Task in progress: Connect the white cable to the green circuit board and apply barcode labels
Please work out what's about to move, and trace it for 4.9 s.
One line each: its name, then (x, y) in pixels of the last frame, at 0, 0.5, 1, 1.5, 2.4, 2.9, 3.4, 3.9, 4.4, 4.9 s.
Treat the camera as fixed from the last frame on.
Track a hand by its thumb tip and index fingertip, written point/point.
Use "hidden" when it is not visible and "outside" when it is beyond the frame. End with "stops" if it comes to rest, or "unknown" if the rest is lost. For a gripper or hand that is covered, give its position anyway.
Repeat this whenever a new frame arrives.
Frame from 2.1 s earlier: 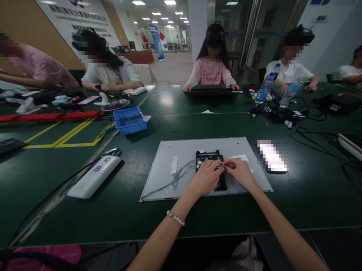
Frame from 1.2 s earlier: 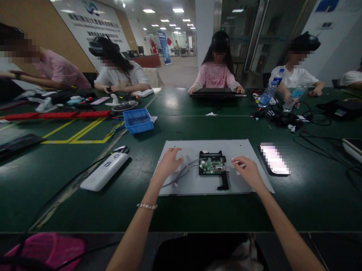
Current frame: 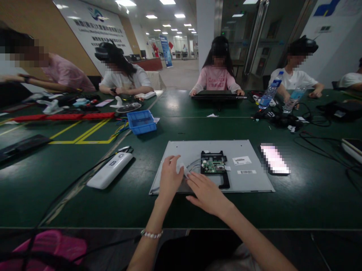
small white tape piece: (207, 152) (207, 152) (207, 152) (207, 152) (207, 152) (206, 151) (229, 150) stops
small white tape piece: (228, 168) (228, 168) (228, 168) (227, 167) (234, 159) stops
left hand: (181, 167)/(182, 157) (185, 176)/(187, 170) (191, 180)/(188, 169) (189, 180)/(190, 174) (179, 170)/(180, 170) (177, 171)/(178, 171) (179, 170)/(180, 170) (185, 167)/(187, 163) (213, 156)/(213, 147) (210, 156)/(209, 148)
right hand: (189, 199)/(186, 182) (187, 209)/(186, 185) (217, 184)/(211, 177) (230, 171)/(225, 168) (233, 160)/(228, 154) (208, 152)/(205, 153) (234, 152)/(229, 150) (242, 161)/(239, 155) (245, 158)/(241, 157) (236, 156)/(233, 151)

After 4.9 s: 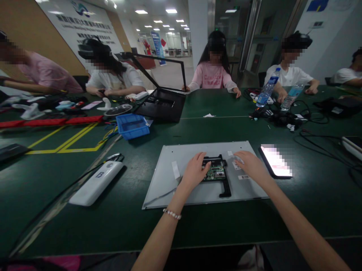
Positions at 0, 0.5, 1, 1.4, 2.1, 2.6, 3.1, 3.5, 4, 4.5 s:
small white tape piece: (230, 154) (229, 153) (229, 152) (229, 154) hidden hidden hidden (213, 155) stops
left hand: (210, 162)/(208, 154) (208, 163)/(207, 155) (206, 163)/(205, 154) (206, 163)/(206, 155) (206, 164)/(206, 157) (206, 164)/(206, 156) (206, 164)/(206, 156) (206, 163)/(206, 156) (206, 162)/(206, 154) (176, 161)/(175, 151)
right hand: (237, 160)/(233, 155) (232, 155)/(229, 154) (233, 155)/(229, 154) (233, 156)/(228, 155) (218, 159)/(214, 158) (217, 159)/(213, 158) (217, 159)/(213, 159) (217, 159)/(212, 158) (222, 156)/(216, 154) (244, 165)/(240, 158)

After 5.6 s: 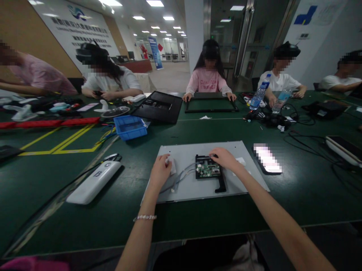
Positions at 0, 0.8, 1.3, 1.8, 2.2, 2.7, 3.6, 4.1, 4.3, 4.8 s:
small white tape piece: (211, 155) (232, 154) (232, 154) (232, 154) (232, 154) (232, 154) (232, 153) (232, 153) (232, 152) (217, 151)
left hand: (170, 162)/(171, 156) (172, 160)/(170, 151) (178, 168)/(179, 159) (178, 164)/(178, 156) (197, 156)/(197, 147) (204, 160)/(202, 151) (205, 161)/(202, 152) (204, 161)/(201, 150) stops
right hand: (213, 157)/(209, 156) (241, 159)/(235, 154) (240, 165)/(237, 161) (239, 162)/(241, 163) (240, 157)/(239, 155) (234, 157)/(231, 157) (235, 154)/(232, 154) (234, 155)/(232, 150) (235, 156)/(233, 153) (218, 149)/(217, 149)

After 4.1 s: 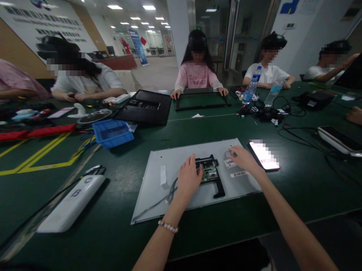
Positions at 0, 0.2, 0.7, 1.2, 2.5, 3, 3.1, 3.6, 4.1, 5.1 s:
small white tape piece: (228, 154) (228, 152) (212, 153) (196, 157) hidden hidden hidden hidden (196, 158) (196, 158)
left hand: (200, 166)/(195, 155) (200, 166)/(194, 155) (199, 166)/(193, 155) (198, 167)/(194, 155) (198, 167)/(194, 157) (198, 167)/(194, 156) (198, 168)/(194, 156) (199, 166)/(193, 155) (202, 168)/(202, 157) (212, 177)/(216, 168)
right hand: (231, 155)/(228, 150) (231, 156)/(229, 154) (214, 151)/(212, 152) (198, 155)/(196, 155) (200, 160)/(196, 161) (200, 160)/(196, 161) (200, 160)/(196, 161) (199, 158)/(197, 160) (237, 159)/(234, 153) (229, 166)/(226, 165)

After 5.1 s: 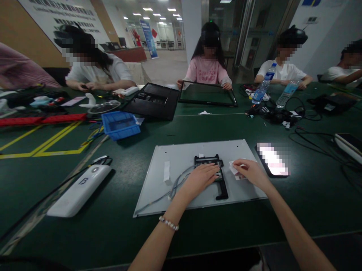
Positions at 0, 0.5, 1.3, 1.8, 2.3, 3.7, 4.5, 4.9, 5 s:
long white tape strip: (167, 171) (167, 171) (167, 171) (167, 171) (167, 171) (177, 184) (179, 185) stops
small white tape piece: (233, 168) (227, 173) (223, 170) (223, 172) (226, 175) stops
left hand: (217, 177)/(222, 168) (217, 177)/(222, 169) (217, 181)/(226, 174) (217, 182)/(225, 175) (205, 169)/(213, 160) (174, 173)/(174, 173) (177, 191)/(181, 182) (183, 198)/(185, 184) (183, 198)/(185, 183)
right hand: (235, 168)/(232, 166) (231, 172)/(227, 170) (227, 171)/(223, 156) (228, 173)/(224, 171) (234, 169)/(230, 169) (205, 203)/(197, 183) (185, 229)/(181, 199) (184, 230)/(183, 199) (183, 234)/(183, 199)

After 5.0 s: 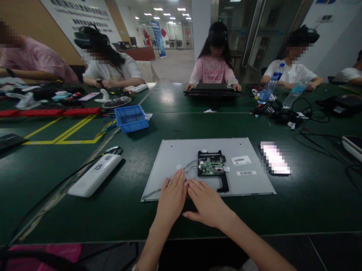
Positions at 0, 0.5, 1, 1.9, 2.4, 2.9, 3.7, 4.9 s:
long white tape strip: (182, 172) (184, 174) (184, 174) (181, 170) (171, 165) stops
small white tape piece: (205, 151) (205, 151) (205, 151) (205, 151) (205, 151) (203, 151) (231, 150) (231, 149)
small white tape piece: (227, 169) (227, 169) (227, 169) (227, 168) (234, 160) stops
left hand: (186, 186)/(188, 174) (183, 179)/(182, 166) (182, 178)/(180, 165) (184, 181)/(188, 178) (175, 172)/(178, 170) stops
right hand: (185, 217)/(185, 187) (186, 220)/(186, 191) (234, 171)/(228, 166) (232, 169)/(228, 168) (239, 163)/(234, 160) (206, 155)/(203, 150) (235, 154)/(230, 151) (239, 160)/(236, 156)

